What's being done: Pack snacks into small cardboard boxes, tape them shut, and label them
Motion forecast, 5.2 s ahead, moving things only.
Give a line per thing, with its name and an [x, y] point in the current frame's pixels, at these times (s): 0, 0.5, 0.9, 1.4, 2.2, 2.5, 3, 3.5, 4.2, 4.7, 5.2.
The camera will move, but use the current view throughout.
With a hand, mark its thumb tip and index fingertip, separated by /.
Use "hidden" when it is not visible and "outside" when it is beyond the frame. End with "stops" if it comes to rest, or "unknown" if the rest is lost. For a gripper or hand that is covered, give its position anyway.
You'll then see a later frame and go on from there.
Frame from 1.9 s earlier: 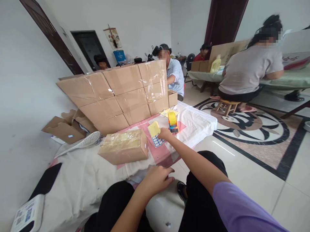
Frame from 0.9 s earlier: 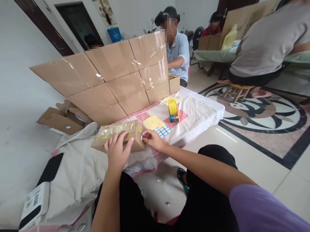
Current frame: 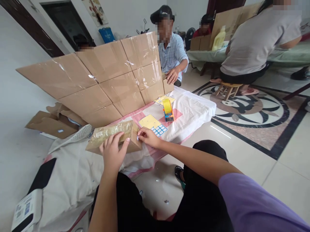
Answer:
yellow sheet of blue-edged labels: [153, 125] [153, 125] [153, 125] [153, 125] [153, 125] [153, 125] [153, 125] [153, 125] [153, 125] [151, 128] [149, 132]
small blue-edged white label: [138, 137] [139, 137] [140, 137] [138, 136] hidden hidden [146, 116] hidden hidden hidden hidden
left hand: [127, 138]/[125, 133] [126, 138]/[124, 133] [126, 139]/[124, 133] [126, 139]/[125, 133] [127, 139]/[126, 134] [126, 139]/[125, 133] [127, 139]/[125, 134] [127, 139]/[124, 134] [127, 139]/[125, 134] [127, 139]/[125, 134] [138, 142]/[136, 139]
right hand: [138, 137]/[138, 137] [139, 137]/[138, 137] [139, 138]/[139, 137] [138, 137]/[139, 136] [141, 138]/[139, 137] [142, 139]/[141, 138] [147, 117]/[143, 111] [152, 121]/[154, 118] [155, 131]/[159, 117] unknown

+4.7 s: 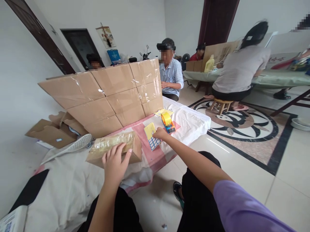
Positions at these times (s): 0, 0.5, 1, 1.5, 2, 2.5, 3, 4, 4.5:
yellow sheet of blue-edged labels: [151, 139] [150, 142] [156, 139] [157, 136] [158, 138] [150, 134] [151, 130] stops
small blue-edged white label: hidden hidden hidden [147, 155] [145, 153] [143, 152] [137, 148] [144, 143] [138, 147]
left hand: [129, 149]/[126, 144] [140, 152]/[137, 148] [147, 155]/[145, 151] [147, 156]/[147, 154] [143, 157]/[147, 154] [138, 155]/[141, 158] [138, 152]/[138, 158] [130, 150]/[134, 150] [98, 153]/[100, 149]

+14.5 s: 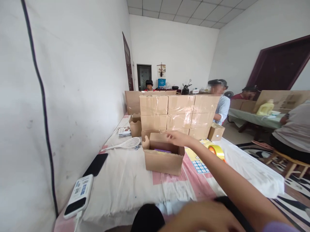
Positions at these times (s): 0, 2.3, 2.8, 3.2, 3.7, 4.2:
small cardboard box: [164, 157] hidden [168, 161] [169, 161] stops
yellow tape roll in dispenser: [216, 153] [224, 160] [217, 153] [213, 159] [218, 163] [215, 163]
right hand: [169, 142]/[164, 135] [217, 157]/[219, 158] [215, 151]/[211, 148] [213, 153]/[208, 152] [224, 158]/[212, 157] [223, 155]/[211, 155]

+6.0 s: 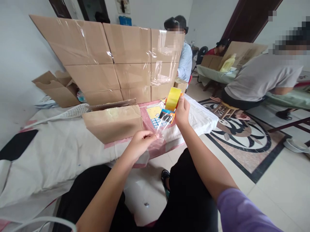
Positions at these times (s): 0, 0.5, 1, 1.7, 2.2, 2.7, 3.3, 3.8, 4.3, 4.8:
yellow tape roll in dispenser: hidden [206, 97] [175, 111] [171, 107] stops
strip of clear tape: [161, 128] [149, 131] [143, 128] [144, 125] [142, 125] [143, 128] [148, 130] [148, 137] [143, 139] [138, 145]
left hand: [161, 135]/[152, 143] [145, 129]/[142, 136] [141, 125]/[141, 129] [144, 128]/[144, 128] [138, 131]/[143, 127] [136, 137]/[143, 136] [143, 137]/[143, 132] [142, 134]/[142, 141] [133, 128]/[132, 136] [118, 125]/[122, 128]

